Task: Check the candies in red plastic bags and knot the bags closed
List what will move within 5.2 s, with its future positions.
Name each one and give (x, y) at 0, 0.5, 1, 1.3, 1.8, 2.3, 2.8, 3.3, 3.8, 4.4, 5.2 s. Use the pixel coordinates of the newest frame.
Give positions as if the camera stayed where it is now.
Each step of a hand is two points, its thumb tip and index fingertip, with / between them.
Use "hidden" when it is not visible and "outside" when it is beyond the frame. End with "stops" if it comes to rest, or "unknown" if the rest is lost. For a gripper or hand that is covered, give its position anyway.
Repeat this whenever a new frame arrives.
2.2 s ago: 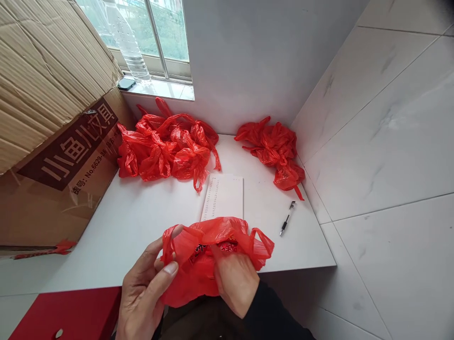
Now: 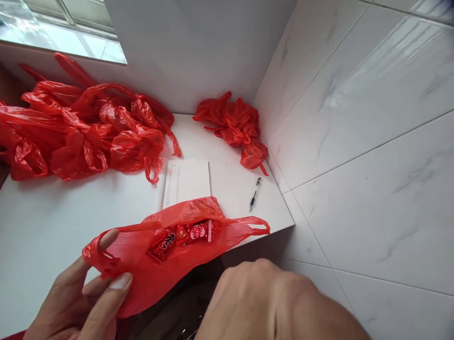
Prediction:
red plastic bag of candies: (170, 251) (176, 247) (169, 247) (166, 242) (184, 259) (166, 276) (177, 274) (178, 270) (182, 274) (179, 253) (178, 243)

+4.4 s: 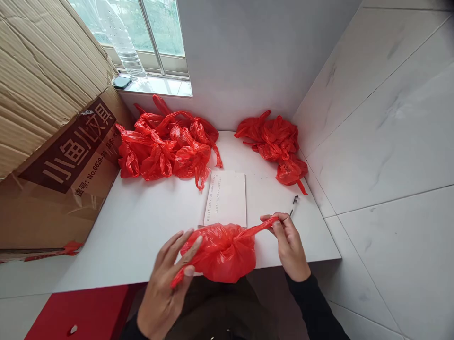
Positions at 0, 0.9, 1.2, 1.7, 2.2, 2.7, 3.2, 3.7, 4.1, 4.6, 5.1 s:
red plastic bag of candies: (223, 252) (219, 244) (218, 243) (231, 260) (172, 230) (116, 200) stops
left hand: (190, 267)/(200, 241) (216, 261)/(226, 236) (216, 260)/(226, 238) (209, 269)/(217, 262) unknown
right hand: (273, 223)/(267, 224) (226, 255)/(222, 249) (226, 255)/(223, 251) (255, 243)/(253, 228) (245, 251)/(240, 228) (240, 263)/(231, 239) (242, 271)/(229, 245) (245, 272)/(228, 250) (249, 285)/(230, 260) (242, 235)/(238, 236) (243, 236)/(242, 241)

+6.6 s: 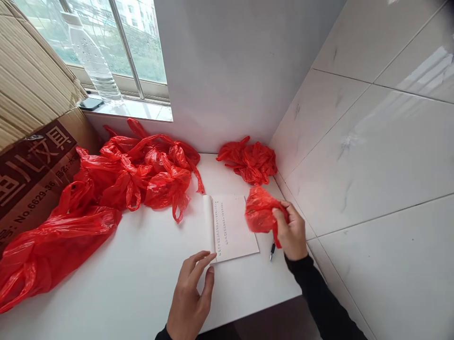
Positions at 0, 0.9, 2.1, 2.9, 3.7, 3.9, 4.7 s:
red plastic bag of candies: (264, 210) (192, 299) (188, 302) (189, 307) (192, 309) (192, 302) (188, 309)
left hand: (211, 271)/(216, 252) (165, 295)/(165, 271) (141, 306)/(153, 285) (138, 322)/(131, 313) (157, 327)/(152, 307) (163, 320)/(159, 304) (134, 315)/(132, 300)
right hand: (274, 209)/(271, 205) (215, 271)/(209, 263) (233, 287)/(231, 295) outside/(179, 333) outside (199, 336)/(191, 303) (222, 296)/(220, 277)

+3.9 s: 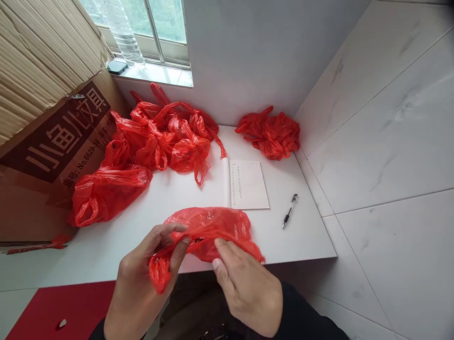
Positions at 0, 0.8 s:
left hand: (187, 243)/(184, 233) (165, 235)/(163, 228)
right hand: (215, 262)/(208, 241) (234, 241)/(232, 228)

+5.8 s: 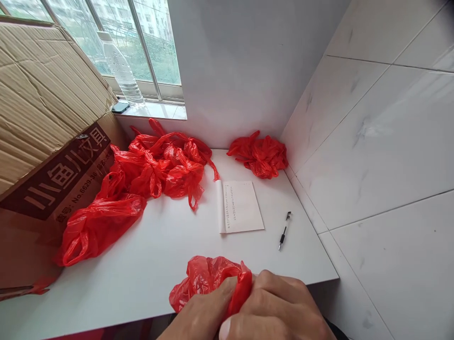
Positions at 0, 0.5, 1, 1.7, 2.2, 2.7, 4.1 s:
red plastic bag of candies: hidden (205, 284) (206, 289) (206, 300) (207, 293) (196, 260) (199, 266)

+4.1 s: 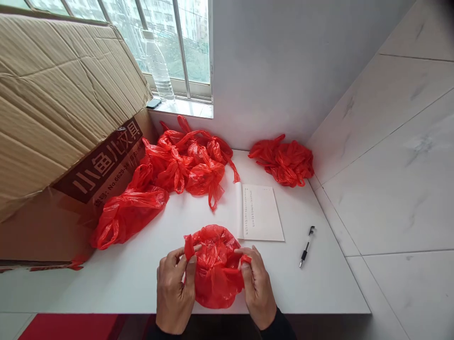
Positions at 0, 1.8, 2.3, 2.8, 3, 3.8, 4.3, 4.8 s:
red plastic bag of candies: (216, 266) (165, 209) (163, 206) (165, 204) (167, 209) stops
red plastic bag of candies: (294, 161) (294, 161) (294, 154) (300, 149) (289, 172) (236, 257) (241, 262) (236, 266)
left hand: (195, 263)/(200, 250) (177, 207)/(170, 193) (178, 207)/(171, 189) (179, 205)/(172, 187) (176, 210)/(168, 194) (216, 263)/(214, 251) (213, 258)/(213, 254) (209, 257)/(212, 249)
right hand: (247, 263)/(235, 255) (246, 255)/(238, 253) (281, 172)/(277, 166) (300, 157)/(303, 145) (298, 185)/(298, 170) (253, 251)/(246, 249) (271, 255)/(264, 257) (265, 260)/(263, 257)

